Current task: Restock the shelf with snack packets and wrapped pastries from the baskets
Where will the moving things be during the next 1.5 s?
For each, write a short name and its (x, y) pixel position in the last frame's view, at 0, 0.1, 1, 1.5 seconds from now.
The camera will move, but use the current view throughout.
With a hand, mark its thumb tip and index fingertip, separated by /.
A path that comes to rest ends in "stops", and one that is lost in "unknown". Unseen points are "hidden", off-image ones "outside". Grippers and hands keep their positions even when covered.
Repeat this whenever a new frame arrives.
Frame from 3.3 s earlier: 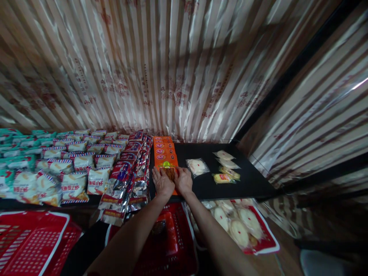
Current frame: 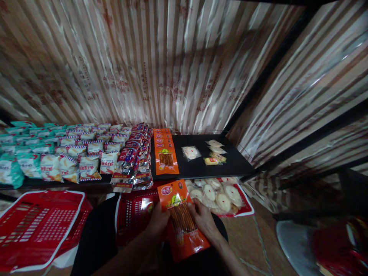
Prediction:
orange snack stick packet: (182, 219) (183, 211) (170, 167) (169, 165)
right hand: (190, 203)/(189, 209) (191, 197)/(190, 203) (177, 159)/(177, 160) (176, 160)/(177, 156)

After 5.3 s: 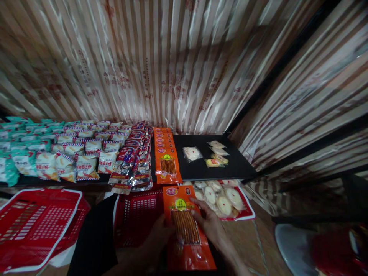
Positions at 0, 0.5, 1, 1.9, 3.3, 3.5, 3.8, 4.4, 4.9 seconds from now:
orange snack stick packet: (186, 227) (175, 181) (170, 174) stops
right hand: (192, 210)/(189, 200) (182, 172)/(180, 166) (178, 166)/(176, 161) (177, 166)/(174, 161) (183, 154)/(179, 152) (184, 149)/(179, 148) (182, 146)/(178, 145) (179, 143)/(177, 142) (163, 142)/(162, 137)

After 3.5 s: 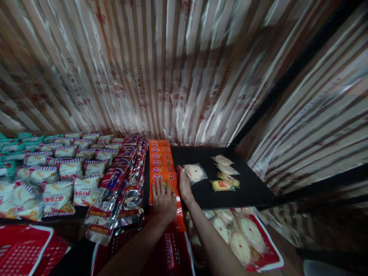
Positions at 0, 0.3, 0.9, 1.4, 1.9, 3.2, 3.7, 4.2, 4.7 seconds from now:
right hand: (184, 169)/(178, 166) (181, 165)/(176, 162) (178, 161)/(175, 158) (158, 159)/(158, 152) (152, 157)/(152, 152) (166, 156)/(170, 153) unknown

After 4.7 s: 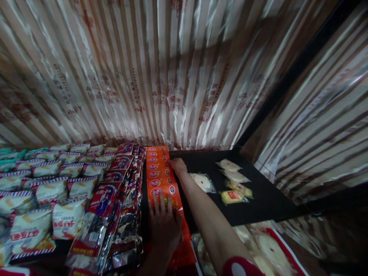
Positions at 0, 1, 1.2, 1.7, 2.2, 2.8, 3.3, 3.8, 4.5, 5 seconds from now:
orange snack stick packet: (167, 219) (168, 217) (168, 217) (168, 218) (167, 218) (165, 218) (165, 217) (165, 219) (167, 222) (168, 230)
left hand: (176, 208)/(170, 195) (178, 209)/(170, 195) (178, 209)/(170, 195) (179, 210)/(170, 197) (179, 210)/(170, 196) (176, 212)/(169, 197) (177, 213)/(170, 197) (178, 213)/(170, 197) (176, 212)/(170, 196) outside/(192, 268)
right hand: (168, 162)/(170, 163) (166, 162)/(170, 164) (166, 162)/(170, 165) (166, 163)/(169, 165) (167, 161)/(170, 161) (151, 167)/(153, 160) (151, 166)/(153, 159) (152, 164)/(153, 158) (171, 173)/(167, 168) (190, 222)/(183, 211)

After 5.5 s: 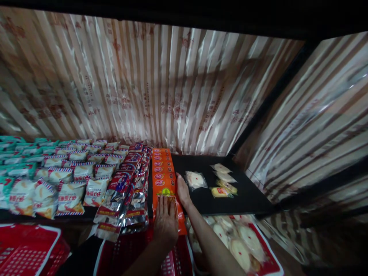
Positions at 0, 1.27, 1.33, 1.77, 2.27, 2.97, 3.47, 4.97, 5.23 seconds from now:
left hand: (175, 216)/(172, 199) (171, 202)/(167, 192) (172, 199)/(166, 188) (168, 184)/(161, 175) (169, 185)/(162, 176) (165, 187)/(162, 178) (164, 187)/(163, 179) (175, 208)/(170, 194) (175, 213)/(169, 197)

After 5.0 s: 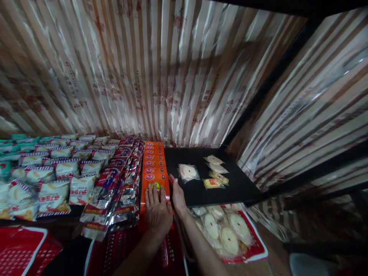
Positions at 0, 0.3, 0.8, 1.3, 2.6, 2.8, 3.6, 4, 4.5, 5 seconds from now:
left hand: (166, 201)/(162, 187) (167, 206)/(161, 190) (167, 208)/(161, 191) (171, 219)/(170, 201) outside outside outside outside outside (245, 267)/(251, 266)
right hand: (176, 179)/(170, 175) (175, 178)/(169, 174) (173, 178)/(167, 175) (188, 208)/(180, 199) (159, 274)/outside outside/(171, 269) unknown

